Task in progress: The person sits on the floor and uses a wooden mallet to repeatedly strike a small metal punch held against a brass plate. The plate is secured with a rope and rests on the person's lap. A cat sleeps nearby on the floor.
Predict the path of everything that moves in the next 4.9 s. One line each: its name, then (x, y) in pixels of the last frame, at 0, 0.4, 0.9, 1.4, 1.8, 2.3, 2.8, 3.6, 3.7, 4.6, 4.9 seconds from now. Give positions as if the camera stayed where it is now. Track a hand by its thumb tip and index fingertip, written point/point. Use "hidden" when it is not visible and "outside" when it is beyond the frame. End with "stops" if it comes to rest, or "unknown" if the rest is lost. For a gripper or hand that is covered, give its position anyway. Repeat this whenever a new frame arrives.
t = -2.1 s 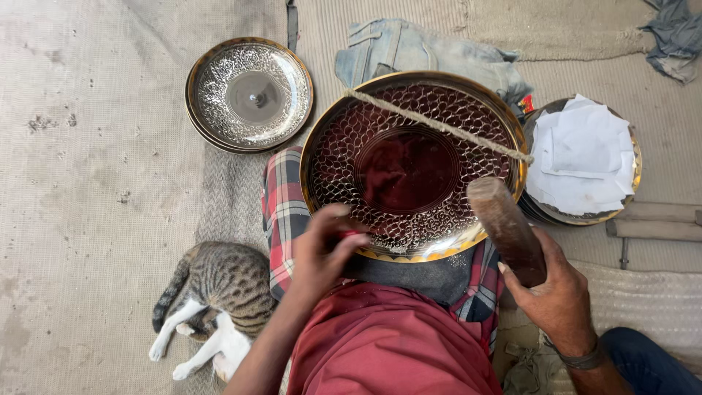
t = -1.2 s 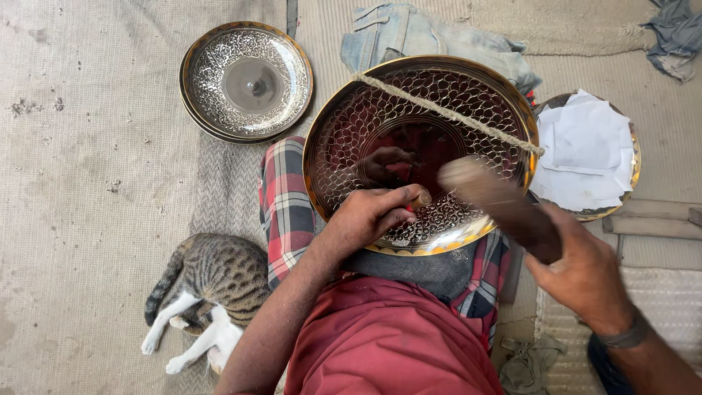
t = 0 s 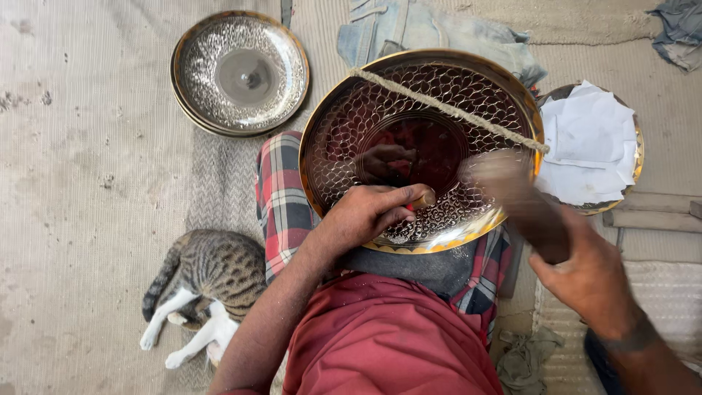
wooden mallet stick: (526, 213) (619, 223) (566, 199) (513, 225) (512, 227) (497, 221) (509, 208) (492, 176) (500, 190) (502, 204) (497, 184)
small metal punch with red band: (420, 201) (416, 200) (407, 202) (405, 209) (409, 206) (412, 202) (362, 200) (374, 199) (374, 206) (372, 219) (372, 204)
left hand: (412, 218)/(427, 187) (411, 216)/(421, 190) (407, 221)/(410, 188) (408, 222)/(412, 187) (408, 222)/(415, 189) (408, 221)/(416, 191) (382, 205)/(364, 186) (388, 208)/(376, 190) (391, 207)/(382, 197) stops
right hand: (530, 256)/(557, 202) (527, 250)/(553, 226) (511, 247)/(524, 218) (525, 255)/(526, 203) (528, 257)/(536, 209) (516, 268)/(534, 212) (497, 263)/(528, 201) (513, 214)/(508, 140) (525, 216)/(501, 160) (540, 219)/(499, 169) (524, 222)/(511, 152)

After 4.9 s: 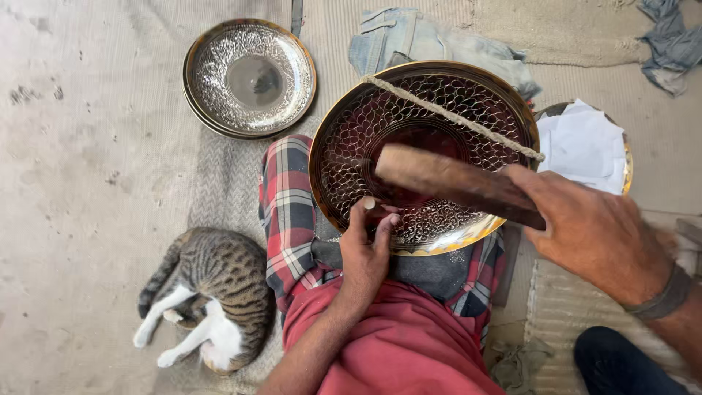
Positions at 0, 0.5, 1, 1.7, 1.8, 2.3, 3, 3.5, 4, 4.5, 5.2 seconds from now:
wooden mallet stick: (494, 194) (493, 198) (488, 193) (497, 211) (496, 216) (511, 173) (502, 212) (502, 221) (501, 208) (502, 221) (518, 203)
small metal punch with red band: (372, 210) (373, 217) (378, 212) (377, 221) (379, 223) (379, 206) (384, 214) (384, 219) (381, 212) (404, 205) (407, 206)
left hand: (390, 217)/(378, 202) (390, 218)/(381, 206) (392, 220)/(382, 205) (392, 222)/(389, 215) (394, 222)/(390, 211) (396, 211)/(382, 195) (400, 216)/(395, 204) (399, 218)/(396, 204) (398, 216)/(392, 200) (408, 225)/(406, 196) (408, 224)/(411, 195)
right hand: (518, 232)/(507, 164) (537, 214)/(498, 169) (514, 233)/(500, 170) (530, 238)/(506, 181) (551, 224)/(513, 184) (507, 237)/(539, 160) (537, 236)/(519, 182) (556, 233)/(519, 191) (535, 238)/(517, 180) (523, 259)/(538, 204) (523, 251)/(545, 190)

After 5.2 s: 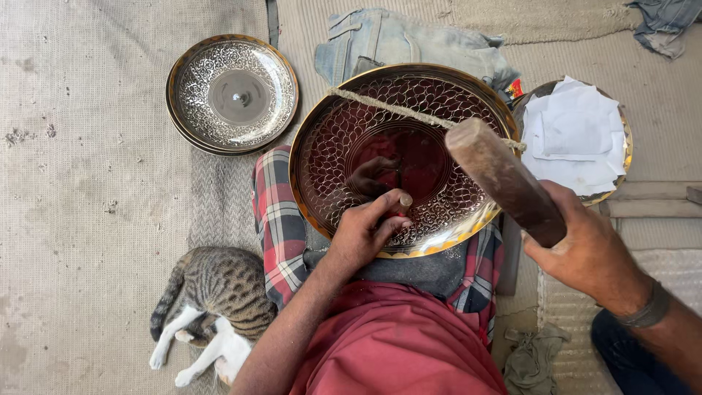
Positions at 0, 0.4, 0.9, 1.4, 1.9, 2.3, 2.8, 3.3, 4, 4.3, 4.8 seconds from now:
wooden mallet stick: (513, 190) (506, 198) (504, 214) (534, 202) (508, 240) (497, 234) (517, 234) (523, 233) (509, 240) (500, 256) (563, 266)
small metal punch with red band: (401, 204) (402, 204) (402, 210) (415, 208) (418, 217) (422, 216) (424, 217) (424, 219) (422, 218) (427, 232) (427, 232)
left hand: (404, 222)/(404, 192) (403, 223)/(404, 192) (402, 224)/(402, 191) (413, 228)/(415, 194) (414, 235)/(424, 201) (415, 232)/(432, 199) (414, 232)/(431, 199) (416, 235)/(434, 204) (415, 236)/(433, 207) (409, 241)/(439, 221) (412, 243)/(442, 224)
right hand: (524, 238)/(539, 174) (522, 245)/(535, 180) (529, 247)/(531, 193) (522, 246)/(546, 196) (494, 278)/(521, 238) (519, 272)/(532, 234) (513, 277)/(536, 233) (517, 270)/(543, 229) (499, 286)/(522, 247) (495, 288)/(523, 257) (504, 289)/(529, 269)

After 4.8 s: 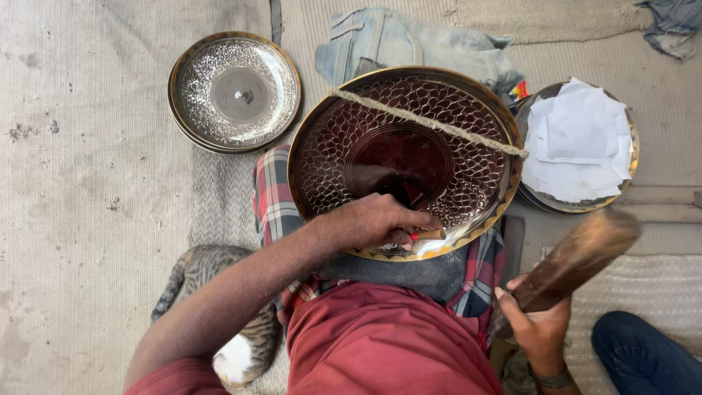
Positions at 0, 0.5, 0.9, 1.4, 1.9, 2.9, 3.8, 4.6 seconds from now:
wooden mallet stick: (565, 271) (492, 262) (498, 262) (506, 264) (492, 230) (473, 188) (463, 185) (495, 208)
small metal punch with red band: (428, 235) (428, 235) (427, 237) (427, 237) (355, 219) (364, 211) (362, 210) (378, 211)
left hand: (412, 245)/(443, 226) (415, 246)/(443, 227) (413, 246)/(441, 229) (408, 242)/(439, 229) (372, 225)/(357, 210) (381, 222)/(364, 204) (377, 221)/(360, 200) (388, 218)/(381, 192)
right hand: (505, 293)/(531, 273) (497, 299)/(519, 268) (497, 294)/(522, 265) (494, 290)/(513, 269) (513, 270)/(526, 222) (505, 219)/(483, 153) (496, 223)/(479, 159) (526, 243)/(508, 183)

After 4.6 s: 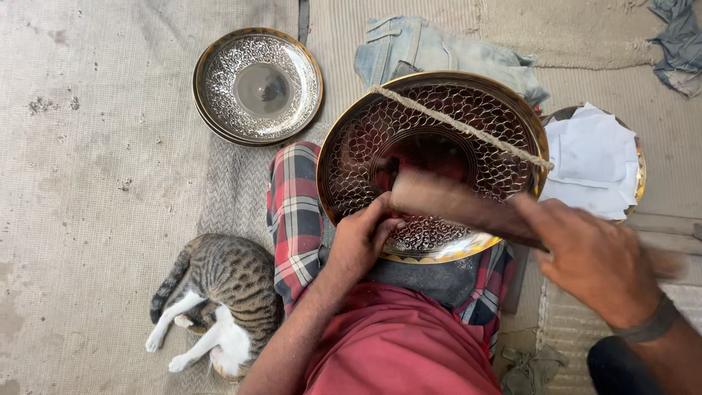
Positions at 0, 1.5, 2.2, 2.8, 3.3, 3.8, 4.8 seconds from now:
wooden mallet stick: (505, 222) (506, 236) (529, 243) (556, 243) (514, 241) (630, 269) (526, 238)
small metal punch with red band: (389, 214) (396, 217) (432, 205) (444, 212) (444, 213) (447, 211) (437, 212)
left hand: (399, 223)/(395, 195) (398, 224)/(399, 195) (428, 225)/(439, 192) (430, 228)/(453, 202) (433, 226)/(457, 201) (436, 224)/(458, 197) (428, 227)/(449, 199)
right hand: (532, 258)/(520, 198) (530, 263)/(523, 211) (503, 282)/(538, 244) (524, 272)/(560, 247) (529, 285)/(554, 249) (532, 283)/(566, 263) (524, 274)/(556, 237)

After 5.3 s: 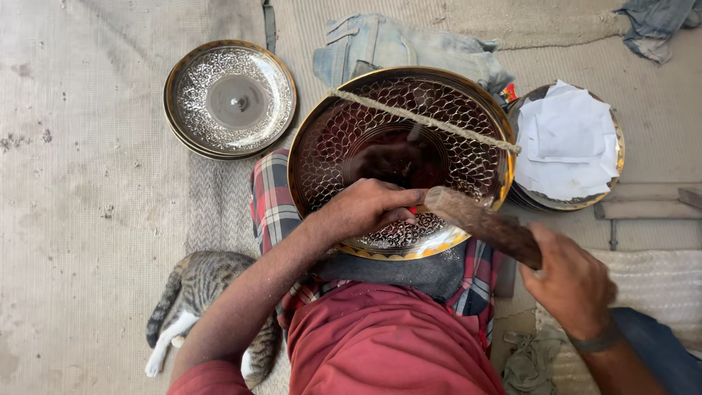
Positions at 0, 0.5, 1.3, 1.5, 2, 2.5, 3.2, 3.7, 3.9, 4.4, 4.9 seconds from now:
wooden mallet stick: (499, 232) (499, 224) (496, 222) (496, 222) (540, 219) (520, 210) (490, 223) (530, 210) (541, 219) (526, 203) (496, 204)
small metal punch with red band: (420, 208) (420, 203) (411, 206) (411, 205) (415, 204) (405, 201) (407, 207) (409, 208) (411, 208) (392, 194) (394, 203)
left hand: (412, 221)/(432, 195) (413, 220)/(428, 189) (409, 223)/(420, 190) (409, 222)/(420, 189) (407, 221)/(421, 191) (402, 220)/(413, 188) (403, 223)/(415, 192) (401, 224)/(419, 195) (402, 223)/(421, 193) (391, 211)/(394, 180) (391, 222)/(399, 192)
right hand: (521, 258)/(534, 224) (514, 266)/(531, 225) (518, 251)/(527, 212) (517, 253)/(524, 216) (523, 252)/(557, 215) (511, 254)/(535, 209) (508, 252)/(519, 217) (510, 251)/(538, 211) (515, 248)/(545, 217) (504, 250)/(529, 211) (505, 243)/(517, 198)

